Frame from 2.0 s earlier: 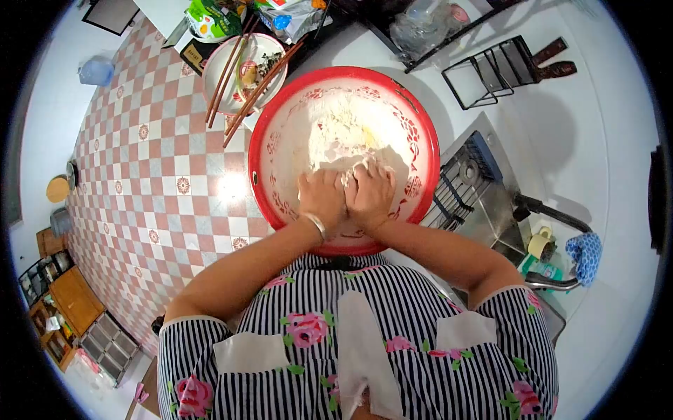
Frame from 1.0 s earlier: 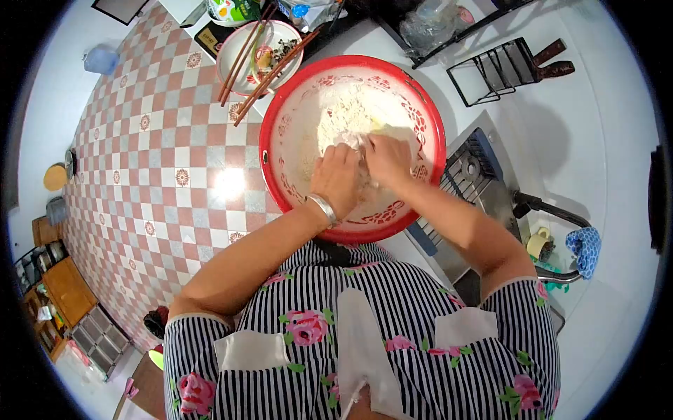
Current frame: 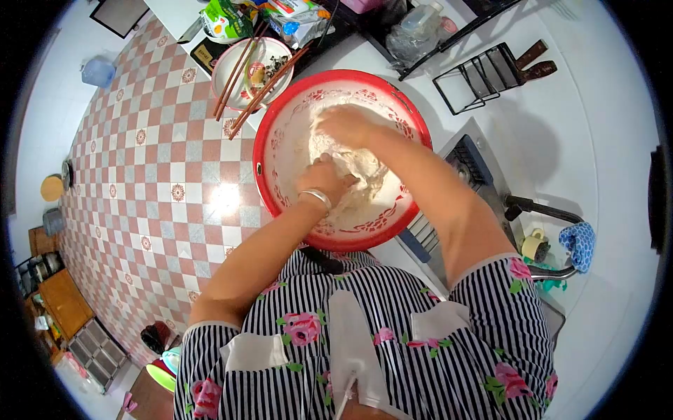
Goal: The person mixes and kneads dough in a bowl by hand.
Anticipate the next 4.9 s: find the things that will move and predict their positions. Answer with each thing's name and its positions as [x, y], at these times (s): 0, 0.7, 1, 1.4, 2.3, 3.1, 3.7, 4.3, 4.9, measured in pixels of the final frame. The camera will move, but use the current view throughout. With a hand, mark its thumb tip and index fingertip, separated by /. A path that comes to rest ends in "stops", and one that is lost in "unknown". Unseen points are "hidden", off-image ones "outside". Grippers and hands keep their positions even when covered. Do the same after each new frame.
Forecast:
pale lump of dough: [347, 163] [326, 146] [326, 146] [326, 146] [326, 146] [326, 146] [336, 155] [341, 154] [341, 154]
left hand: [354, 179]/[323, 161] [309, 175]/[293, 159] [301, 176]/[295, 175] [301, 174]/[294, 175] [297, 174]/[292, 174] [290, 170]/[285, 171] [290, 167]/[285, 169] [278, 166]/[277, 166] [281, 167]/[280, 167]
right hand: [329, 132]/[325, 127] [374, 200]/[371, 189] [322, 211]/[324, 198] [385, 150]/[386, 151] [385, 193]/[382, 185] [322, 210]/[328, 196] [346, 199]/[337, 191] [309, 188]/[311, 174] [302, 195]/[305, 190]

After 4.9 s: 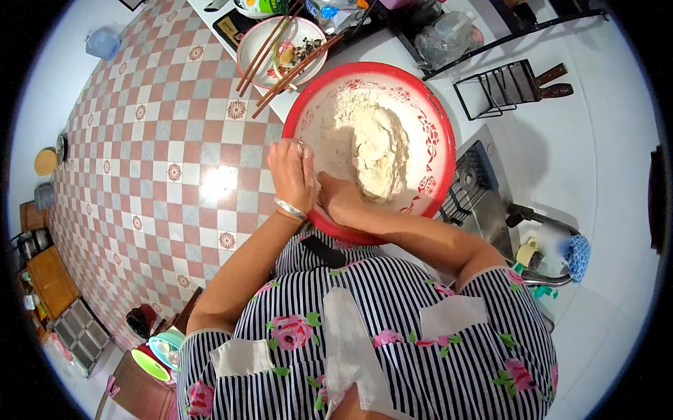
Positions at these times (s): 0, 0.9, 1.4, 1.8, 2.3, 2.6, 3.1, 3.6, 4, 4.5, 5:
red-rimmed enamel basin: [368, 153] [369, 154] [369, 155] [371, 156] [371, 156] [370, 155] [371, 156] [372, 156] [390, 167] [387, 169] [375, 165]
pale lump of dough: [375, 148] [375, 148] [375, 148] [375, 148] [375, 148] [375, 148] [375, 148] [383, 171] [404, 161] [404, 164] [402, 173]
left hand: [309, 153]/[307, 153] [312, 154]/[309, 151] [312, 151]/[309, 150] [311, 152]/[309, 152] [309, 153]/[307, 149] [313, 152]/[310, 151] [312, 153]/[309, 153] [315, 150]/[311, 149] [330, 140]/[327, 133] [315, 143]/[313, 115] [299, 148]/[288, 120]
right hand: [320, 185]/[323, 180] [328, 130]/[329, 122] [327, 142]/[329, 131] [352, 201]/[351, 197] [345, 120]/[344, 114] [345, 106]/[346, 104] [330, 110]/[334, 116] [381, 119]/[380, 115] [353, 137]/[352, 136] [348, 143]/[350, 138] [372, 207]/[370, 199]

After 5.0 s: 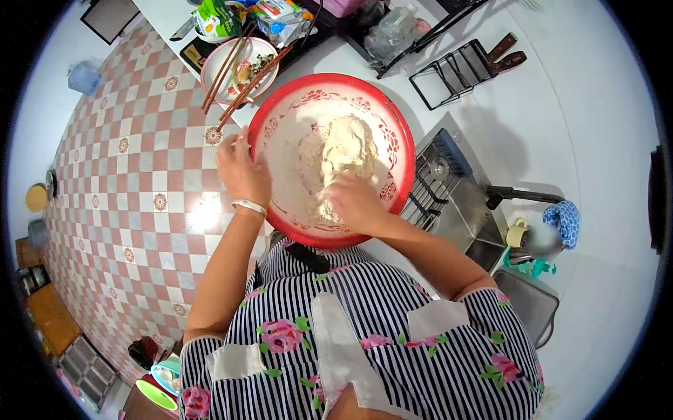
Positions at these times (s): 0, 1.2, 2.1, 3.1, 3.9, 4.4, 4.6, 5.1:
pale lump of dough: [346, 157] [316, 131] [310, 129] stops
left hand: [258, 153]/[244, 128] [302, 153]/[278, 128] [300, 151]/[276, 124] [296, 151]/[279, 130] stops
right hand: [334, 202]/[332, 195] [348, 156]/[346, 146] [334, 155]/[333, 151] [335, 117]/[337, 116] [358, 191]/[359, 189] [335, 133]/[337, 130] [326, 145]/[326, 142] [327, 138]/[328, 138]

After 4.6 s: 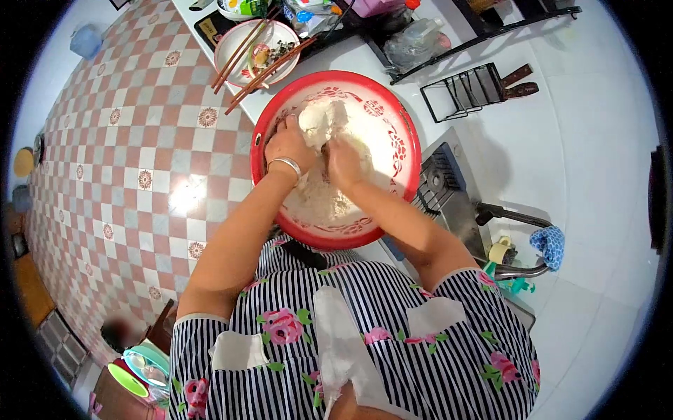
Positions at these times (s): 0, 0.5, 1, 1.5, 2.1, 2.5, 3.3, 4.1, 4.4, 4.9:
pale lump of dough: [321, 124] [318, 124] [318, 125] [320, 126] [318, 125] [319, 125] [311, 139] stops
left hand: [308, 148]/[291, 123] [309, 150]/[290, 121] [307, 148]/[290, 124] [305, 147]/[290, 124] [306, 147]/[286, 122] [308, 146]/[288, 119] [344, 168]/[329, 156] [324, 144]/[328, 162] [348, 169]/[349, 174] [325, 150]/[338, 168]
right hand: [334, 144]/[333, 141] [336, 137]/[336, 137] [347, 131]/[344, 123] [372, 120]/[367, 115] [383, 159]/[386, 159] [349, 161]/[359, 142] [371, 156]/[352, 155] [365, 190]/[338, 168] [373, 174]/[360, 156] [374, 187]/[359, 160]

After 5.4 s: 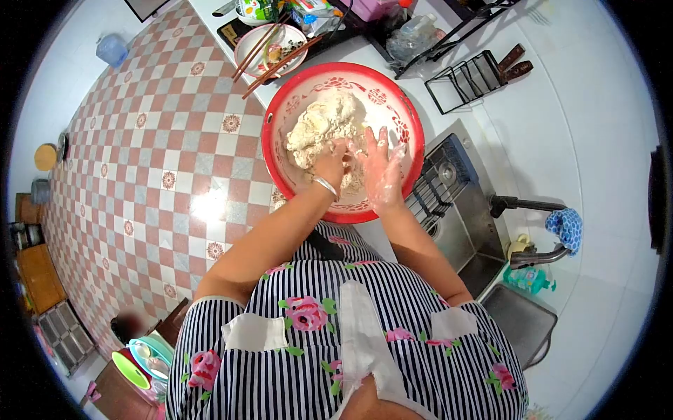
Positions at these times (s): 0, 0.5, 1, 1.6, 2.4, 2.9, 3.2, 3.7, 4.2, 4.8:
left hand: [341, 136]/[349, 145] [340, 136]/[345, 148] [354, 146]/[358, 152] [387, 171]/[368, 165] [333, 188]/[332, 173] [324, 147]/[305, 111] [318, 141]/[305, 110] [314, 117]/[312, 105] [315, 173]/[309, 162] [333, 130]/[338, 105]
right hand: [403, 145]/[382, 127] [375, 162]/[348, 142] [346, 165]/[354, 134] [348, 183]/[350, 161] [339, 175]/[344, 162] [346, 178]/[359, 158] [341, 157]/[359, 129] [335, 176]/[339, 157] [354, 171]/[368, 160] [368, 137]/[349, 134]

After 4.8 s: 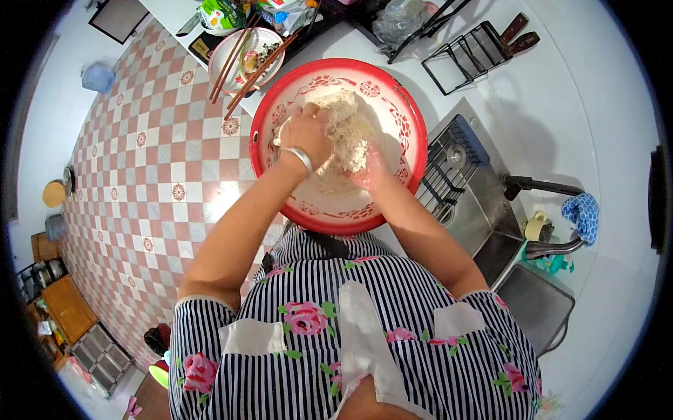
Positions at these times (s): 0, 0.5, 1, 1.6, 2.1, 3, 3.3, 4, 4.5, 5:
pale lump of dough: [327, 128] [324, 127] [320, 131] [321, 130] [330, 130] [330, 133] [333, 138] [334, 164] [328, 148] [329, 158]
left hand: [324, 138]/[326, 109] [308, 125]/[297, 101] [315, 192]/[309, 185] [331, 178]/[323, 164] [313, 133]/[296, 110] [323, 145]/[303, 116] [319, 136]/[305, 116] [319, 176]/[327, 131] [316, 132]/[311, 116] [327, 145]/[328, 124]
right hand: [365, 136]/[345, 135] [343, 117]/[339, 118] [355, 153]/[353, 142] [334, 174]/[331, 168] [353, 152]/[352, 146] [335, 138]/[341, 126] [352, 113]/[357, 111] [336, 148]/[336, 142] [330, 99]/[333, 103] [343, 111]/[334, 125]

